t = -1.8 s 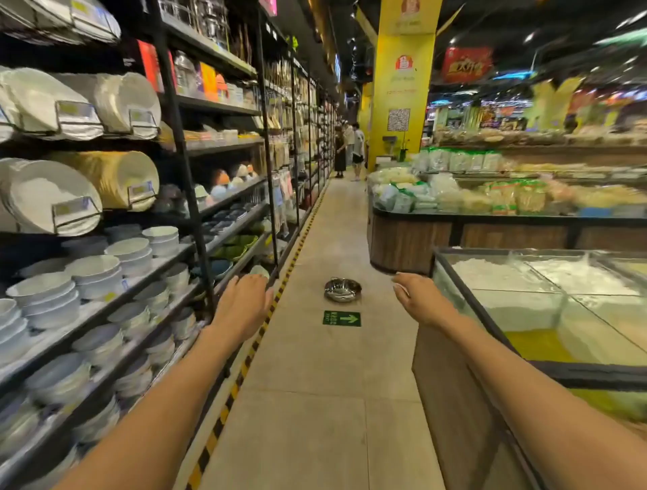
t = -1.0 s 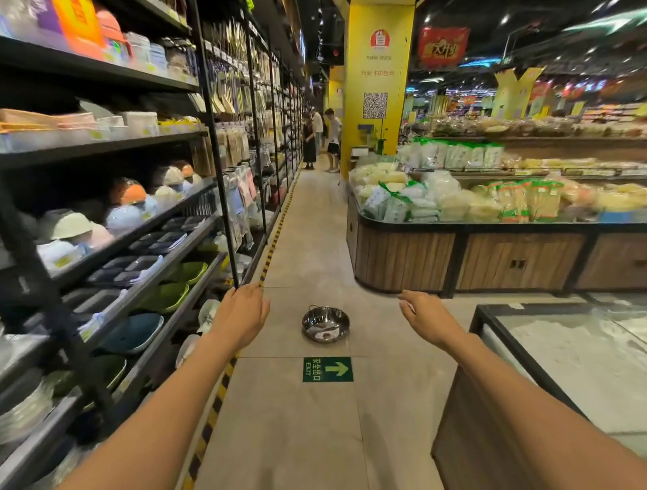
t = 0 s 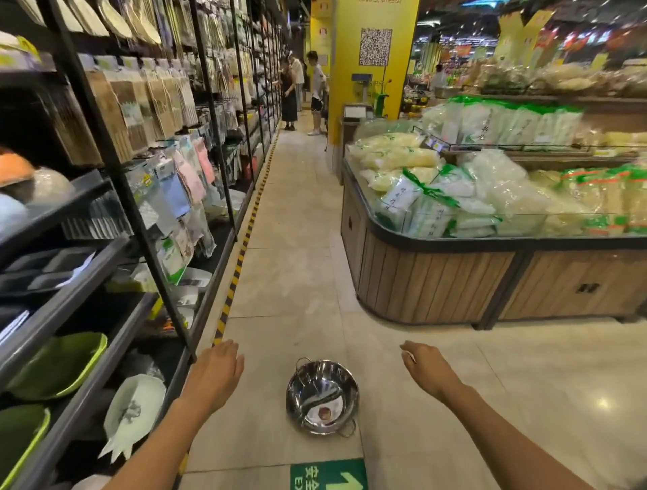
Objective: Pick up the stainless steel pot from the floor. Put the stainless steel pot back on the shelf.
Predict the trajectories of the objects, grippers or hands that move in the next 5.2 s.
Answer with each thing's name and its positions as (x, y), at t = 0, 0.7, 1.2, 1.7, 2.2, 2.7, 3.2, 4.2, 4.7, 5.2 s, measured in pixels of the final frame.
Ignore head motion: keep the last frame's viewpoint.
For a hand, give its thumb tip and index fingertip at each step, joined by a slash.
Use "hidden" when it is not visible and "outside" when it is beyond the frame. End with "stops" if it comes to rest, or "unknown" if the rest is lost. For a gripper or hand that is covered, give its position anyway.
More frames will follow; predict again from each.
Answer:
divided stainless steel pot: (322, 397) (322, 397) (321, 401) (321, 402) (319, 393) (312, 323) (300, 251) outside hidden hidden
left hand: (242, 353)/(237, 355) (285, 369)/(281, 361) (292, 400)/(289, 389) (292, 400)/(288, 389) (292, 397)/(287, 384) (280, 331)/(271, 309) (255, 266)/(244, 243) outside unknown
right hand: (406, 350)/(403, 354) (353, 362)/(353, 357) (352, 392)/(351, 385) (351, 394)/(353, 381) (342, 383)/(349, 376) (346, 320)/(348, 305) (343, 246)/(339, 232) (79, 474)/outside unknown

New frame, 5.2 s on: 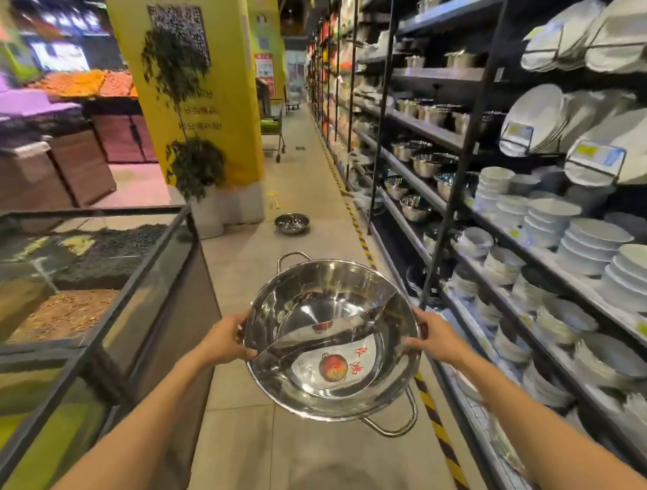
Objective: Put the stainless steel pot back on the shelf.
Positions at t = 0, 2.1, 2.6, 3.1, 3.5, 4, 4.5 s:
divided stainless steel pot: (333, 339) hidden (374, 202) (388, 241) (400, 245) (405, 249) (409, 250)

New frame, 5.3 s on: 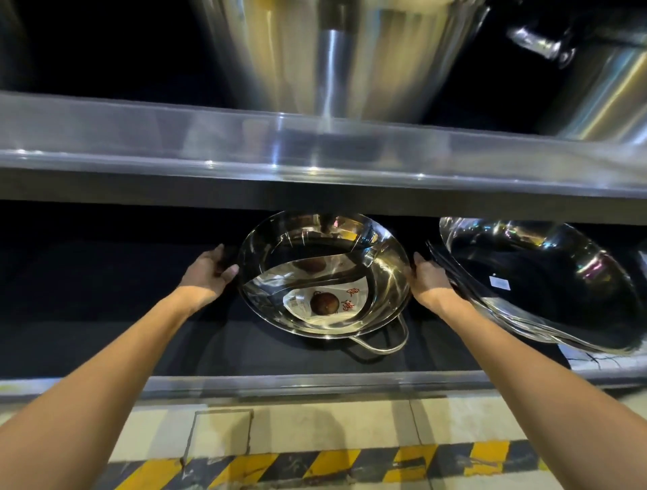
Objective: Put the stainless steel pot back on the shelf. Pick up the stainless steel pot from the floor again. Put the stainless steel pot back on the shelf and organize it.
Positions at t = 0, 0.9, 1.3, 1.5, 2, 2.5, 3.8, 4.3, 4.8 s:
divided stainless steel pot: (325, 274) hidden hidden hidden hidden hidden hidden hidden (312, 280)

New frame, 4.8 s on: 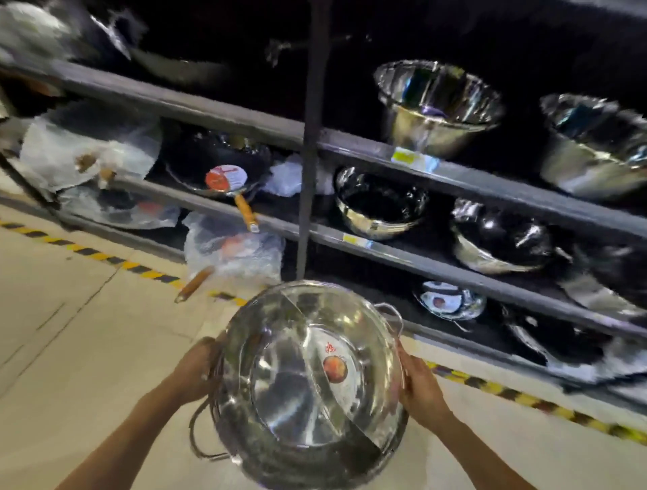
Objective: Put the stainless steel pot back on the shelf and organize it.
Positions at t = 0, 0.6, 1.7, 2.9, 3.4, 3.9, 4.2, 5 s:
larger divided stainless steel pot: (308, 384) (372, 339) (365, 272) (361, 267) (360, 265) (357, 264) stops
left hand: (234, 373)/(240, 360) (333, 312)/(341, 295) (333, 257)/(334, 254) (336, 280)/(326, 274) (330, 271)/(325, 264) (330, 267)/(324, 255) (328, 267)/(323, 254) (341, 262)/(338, 249)
right hand: (392, 379)/(394, 343) (434, 355)/(432, 331) (404, 284)/(412, 271) (397, 276)/(404, 270) (390, 281)/(398, 275) (381, 285)/(384, 282) (379, 284)/(391, 273) (407, 293)/(419, 286)

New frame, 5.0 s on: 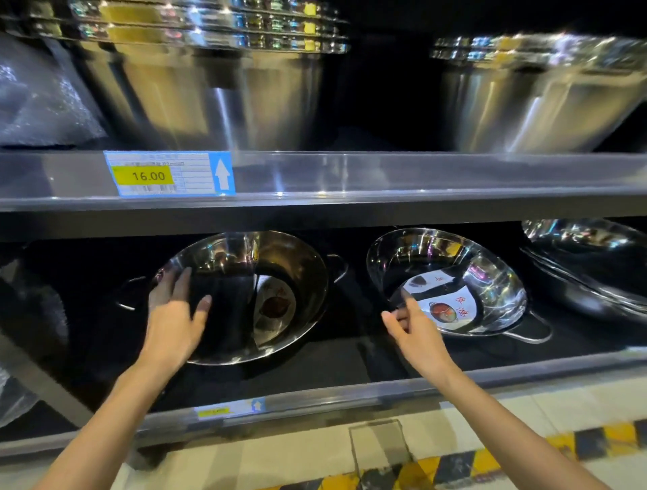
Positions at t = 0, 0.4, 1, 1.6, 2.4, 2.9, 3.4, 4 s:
divided stainless steel pot: (447, 282) (452, 281) (465, 288) (457, 288) (452, 276) stops
left hand: (203, 304)/(187, 276) (382, 275)/(366, 263) (413, 312)/(400, 317) (406, 302)/(383, 272) (415, 305)/(388, 270) (418, 306)/(384, 267) (419, 305)/(381, 266) (415, 302)/(380, 270)
right hand: (385, 313)/(401, 286) (477, 335)/(496, 314) (518, 333)/(535, 326) (518, 319)/(522, 306) (514, 306)/(509, 276) (514, 304)/(509, 272) (513, 304)/(508, 272) (520, 298)/(522, 275)

